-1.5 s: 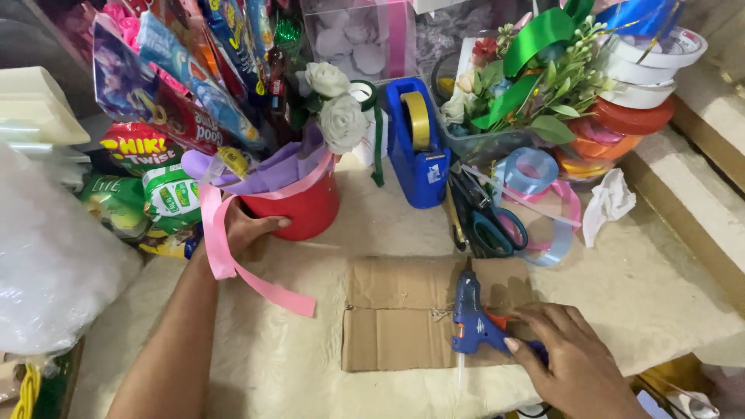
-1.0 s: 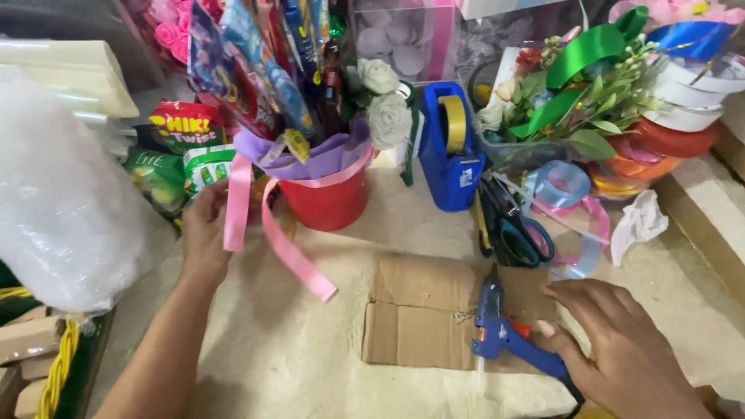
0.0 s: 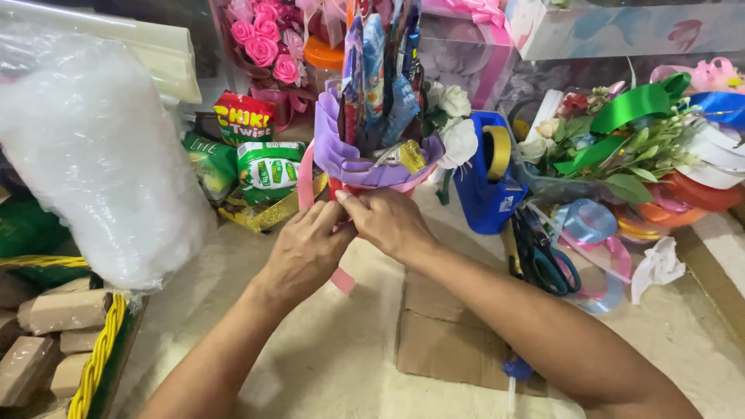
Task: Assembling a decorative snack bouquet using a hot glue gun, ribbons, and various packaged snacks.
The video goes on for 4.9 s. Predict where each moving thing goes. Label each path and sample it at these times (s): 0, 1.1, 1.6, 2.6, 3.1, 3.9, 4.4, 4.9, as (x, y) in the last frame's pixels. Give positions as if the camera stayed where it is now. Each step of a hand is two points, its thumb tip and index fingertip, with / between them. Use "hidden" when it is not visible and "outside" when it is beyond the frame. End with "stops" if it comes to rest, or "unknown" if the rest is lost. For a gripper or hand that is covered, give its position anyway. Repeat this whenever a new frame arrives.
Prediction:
snack bouquet in red pot: (375, 163) (373, 163) (376, 163) (363, 160) (363, 160) (363, 160) (366, 157) (353, 164)
blue hot glue gun: (519, 367) (519, 367) (519, 367) (517, 354) (601, 395) (665, 333) (676, 342) (676, 342)
brown cardboard piece: (466, 334) (466, 334) (466, 334) (471, 334) (579, 354) (628, 339) stops
pink ribbon strip: (332, 192) (350, 192) (349, 212) (338, 177) stops
left hand: (347, 225)/(348, 232) (349, 175)/(338, 172) (357, 188)/(341, 189) (429, 343)/(444, 268) (519, 321)/(532, 293) (509, 248)/(516, 231) (435, 179)/(437, 157) (396, 204)/(382, 187)
right hand: (337, 193)/(351, 223) (342, 219)/(358, 234) (399, 226)/(400, 229) (549, 381)/(555, 364) outside/(648, 409) (653, 321)/(661, 299) (532, 247)/(536, 248) (507, 269)/(514, 266)

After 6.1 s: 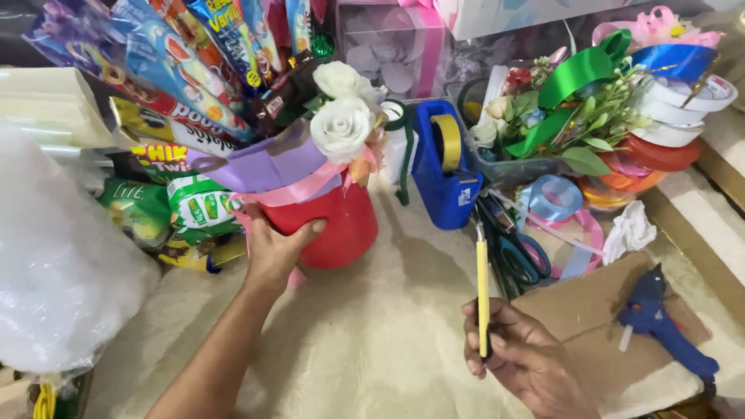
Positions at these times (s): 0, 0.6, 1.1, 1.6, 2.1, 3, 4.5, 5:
snack bouquet in red pot: (285, 163) (292, 158) (295, 161) (303, 166) (318, 170) (303, 161) (261, 171) (266, 162)
yellow utility knife: (483, 291) (357, 234) (358, 252) (395, 264) (407, 298) (387, 280) (345, 204) (344, 203)
pink ribbon strip: (274, 196) (274, 196) (274, 196) (274, 196) (274, 196) (274, 196) (274, 196) (269, 148)
left hand: (319, 219)/(285, 196) (312, 214)/(280, 197) (313, 221)/(271, 195) (324, 227)/(280, 208) (330, 234)/(294, 208) (317, 228)/(288, 201) (294, 253)/(277, 262) (276, 157)/(264, 150)
right hand: (492, 339)/(468, 312) (365, 254)/(349, 252) (353, 272)/(340, 269) (390, 285)/(389, 272) (411, 333)/(396, 289) (394, 314)/(383, 285) (356, 224)/(346, 210) (349, 221)/(340, 209)

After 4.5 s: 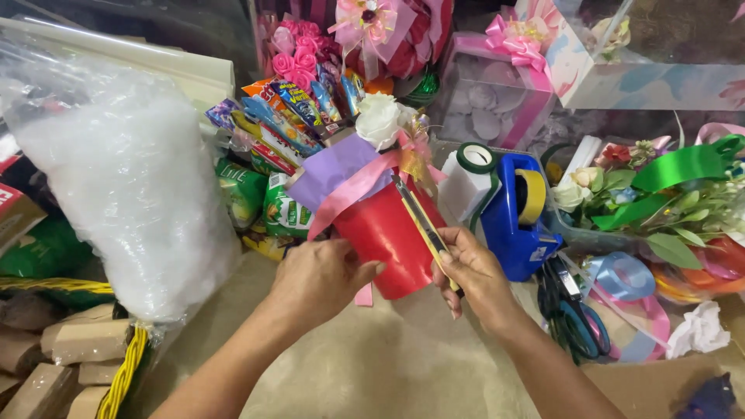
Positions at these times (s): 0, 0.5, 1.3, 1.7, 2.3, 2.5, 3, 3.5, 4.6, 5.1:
yellow utility knife: (427, 230) (429, 228) (434, 211) (446, 209) (432, 208) (432, 209) (429, 213) (431, 213) (434, 220) (438, 221)
pink ribbon strip: (329, 209) (379, 166) stops
left hand: (379, 265)/(355, 269) (387, 175)/(376, 166) (377, 172)/(364, 174) (380, 171)/(362, 174) (382, 176)/(367, 164) (381, 178)/(366, 166) (383, 176)/(366, 167) (385, 172)/(366, 165) (385, 181)/(362, 166) (385, 182)/(362, 166)
right hand: (442, 253)/(431, 237) (441, 249)/(428, 235) (458, 238)/(441, 221) (468, 237)/(454, 216) (460, 228)/(436, 201) (458, 231)/(435, 201) (452, 229)/(428, 205) (455, 229)/(434, 204) stops

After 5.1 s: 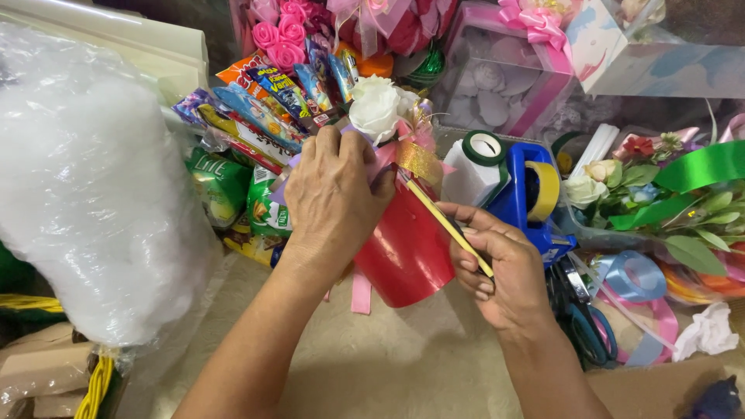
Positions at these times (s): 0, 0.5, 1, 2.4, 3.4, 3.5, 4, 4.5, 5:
yellow utility knife: (446, 225) (452, 221) (434, 217) (438, 212) (425, 210) (425, 211) (445, 215) (440, 214) (430, 214)
left hand: (386, 179)/(361, 162) (381, 179)/(365, 162) (377, 177)/(366, 165) (366, 169)/(364, 157) (364, 169)/(365, 162) (366, 168)/(364, 163) (368, 164)/(363, 163) (374, 170)/(349, 171) (378, 174)/(360, 169)
right hand: (469, 236)/(441, 206) (484, 242)/(458, 206) (464, 244)/(438, 209) (456, 239)/(436, 211) (444, 236)/(426, 208) (440, 238)/(423, 212) (473, 244)/(461, 208) (455, 238)/(445, 215) (448, 242)/(430, 210)

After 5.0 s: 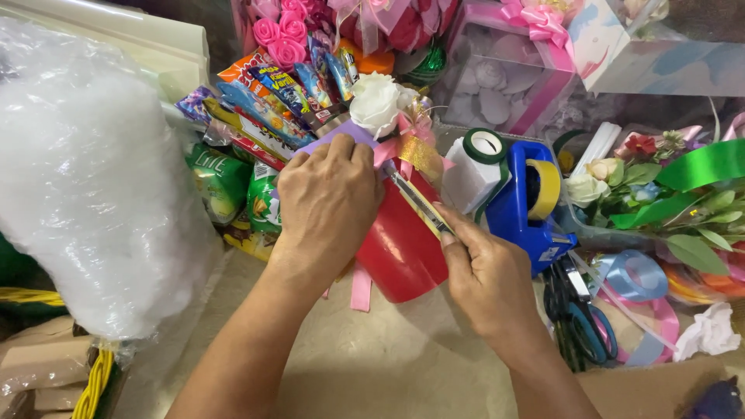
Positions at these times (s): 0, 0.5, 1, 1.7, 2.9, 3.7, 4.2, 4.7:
left hand: (377, 172)/(359, 168) (365, 169)/(363, 174) (364, 176)/(364, 178) (368, 168)/(362, 174) (357, 155)/(356, 160) (370, 151)/(359, 161) stops
right hand: (447, 241)/(429, 209) (446, 237)/(428, 206) (442, 239)/(424, 210) (446, 231)/(430, 203) (436, 231)/(419, 194) (456, 240)/(443, 206) (445, 234)/(427, 192) (452, 235)/(426, 192)

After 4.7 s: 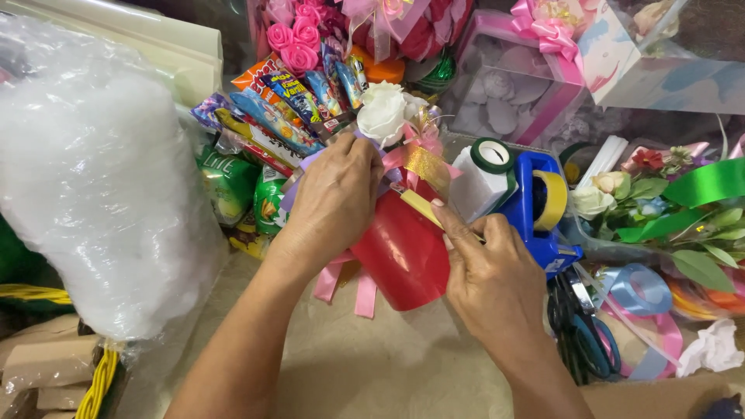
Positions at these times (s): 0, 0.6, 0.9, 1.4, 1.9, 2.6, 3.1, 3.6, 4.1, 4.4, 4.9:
yellow utility knife: (435, 216) (434, 217) (434, 217) (433, 216) (442, 217) (437, 215) (434, 216) (435, 214) (436, 215) (437, 222) (627, 253)
left hand: (381, 165)/(372, 169) (375, 168)/(370, 171) (372, 169)/(371, 175) (382, 168)/(372, 173) (378, 170)/(369, 175) (378, 169)/(370, 174) (379, 167)/(370, 173) (377, 168)/(367, 178) (375, 170)/(368, 178) (379, 176)/(368, 178) (388, 180)/(371, 178)
right hand: (462, 246)/(439, 202) (457, 247)/(437, 202) (455, 247)/(437, 203) (465, 248)/(438, 205) (469, 241)/(446, 205) (464, 242)/(441, 200) (454, 245)/(437, 203) (450, 239)/(439, 201) (453, 237)/(440, 203) (464, 248)/(443, 211) (662, 289)/(639, 242)

